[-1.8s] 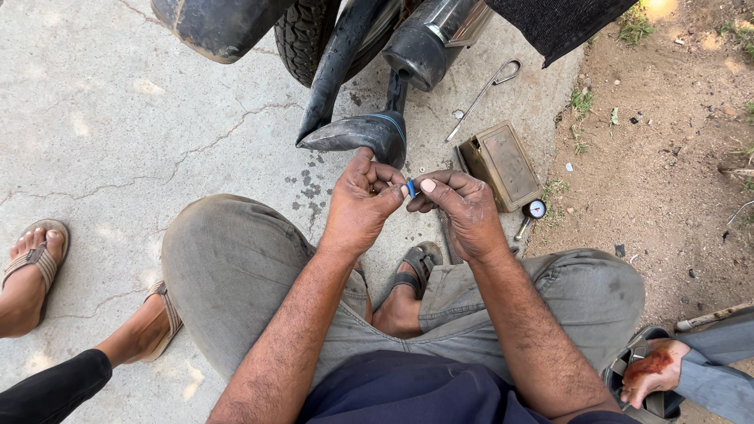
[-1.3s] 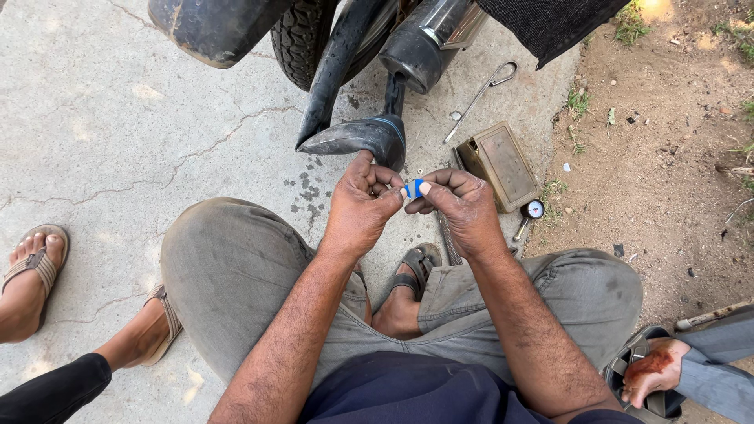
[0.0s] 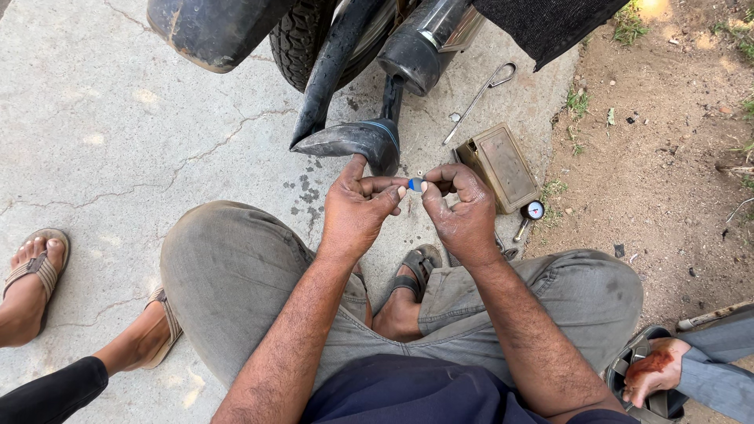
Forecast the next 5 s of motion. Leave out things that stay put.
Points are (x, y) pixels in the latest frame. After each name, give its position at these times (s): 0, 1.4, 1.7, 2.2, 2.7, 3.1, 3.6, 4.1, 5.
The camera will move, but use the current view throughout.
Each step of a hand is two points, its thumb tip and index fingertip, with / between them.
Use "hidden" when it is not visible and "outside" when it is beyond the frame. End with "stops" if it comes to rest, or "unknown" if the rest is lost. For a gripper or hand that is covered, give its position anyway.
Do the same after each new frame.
round tire patch with blue backing: (416, 185) (437, 148) (430, 118) (405, 100) (409, 96) (440, 100) (446, 173) (405, 187) (394, 184)
black inner tube with blue stripe: (358, 139) (352, 144) (373, 162) (368, 152) (371, 140) (372, 135) (376, 139) (366, 149) (358, 152)
left hand: (399, 187)/(367, 152) (352, 157)/(355, 153) (337, 156)/(355, 149) (343, 157)/(360, 145) (346, 150)/(372, 142) (343, 151)/(364, 139) (349, 157)/(370, 148) (353, 163)/(375, 157) (350, 165)/(372, 160)
right hand: (425, 186)/(429, 178) (450, 161)/(448, 146) (433, 127)/(435, 117) (409, 111)/(414, 104) (415, 106)/(422, 96) (446, 110)/(448, 102) (460, 179)/(459, 168) (420, 193)/(421, 184) (401, 195)/(409, 189)

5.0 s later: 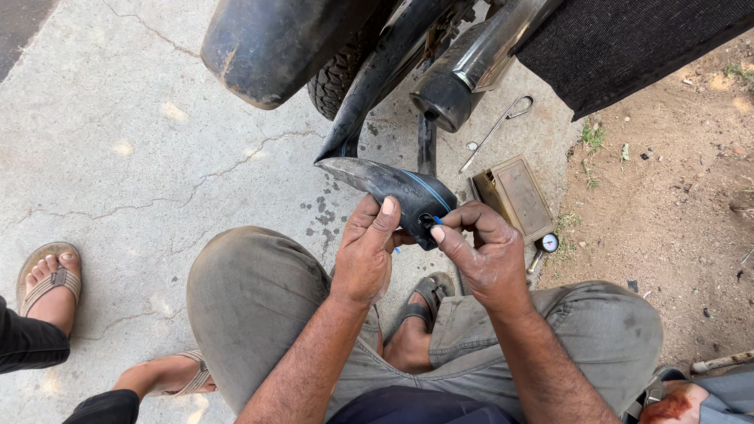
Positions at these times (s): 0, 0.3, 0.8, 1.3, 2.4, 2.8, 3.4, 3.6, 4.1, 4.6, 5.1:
round tire patch with blue backing: (428, 221) (425, 227) (428, 218) (409, 217) (411, 212) (412, 211) (410, 220) (408, 212) (435, 157) (446, 108) (445, 106)
black inner tube with blue stripe: (399, 193) (398, 192) (396, 192) (383, 188) (383, 187) (386, 187) (384, 189) (391, 188) (418, 136) (436, 89) (440, 94)
blue patch backing film: hidden hidden hidden hidden (419, 206) (423, 205) (456, 188) (465, 184) stops
left hand: (387, 202)/(408, 197) (385, 203)/(405, 196) (393, 209)/(405, 196) (402, 218)/(391, 189) (372, 193)/(385, 200) (375, 193)/(390, 195) (408, 206)/(391, 182) (406, 200)/(392, 184) (426, 144)/(416, 145) (438, 101)/(415, 109) (462, 127)/(447, 82)
right hand: (435, 233)/(442, 227) (427, 243)/(436, 239) (435, 226)/(441, 221) (418, 225)/(423, 220) (423, 220)/(426, 213) (433, 214)/(435, 209) (457, 208)/(465, 195) (428, 206)/(419, 194) (448, 158)/(449, 157) (455, 108)/(457, 116) (454, 108)/(460, 116)

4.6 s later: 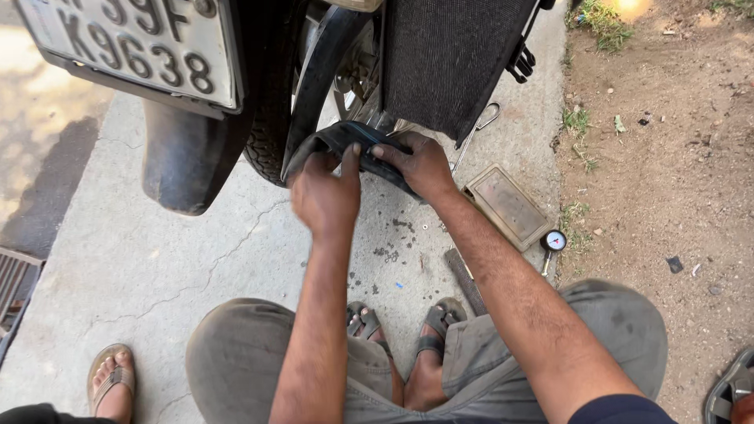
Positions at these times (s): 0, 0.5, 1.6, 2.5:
round tire patch with blue backing: (368, 153) (367, 152) (350, 162) (357, 166)
black inner tube with blue stripe: (352, 140) (358, 143) (346, 152) (339, 152)
patch roller with yellow wooden handle: (474, 276) (474, 276) (485, 251) (385, 206)
left hand: (353, 153)/(339, 164) (385, 168)/(352, 136) (375, 171)/(335, 141) (381, 181)/(336, 145)
right hand: (374, 152)/(388, 153) (376, 151)/(395, 150) (474, 256)/(486, 247) (402, 212)/(409, 197)

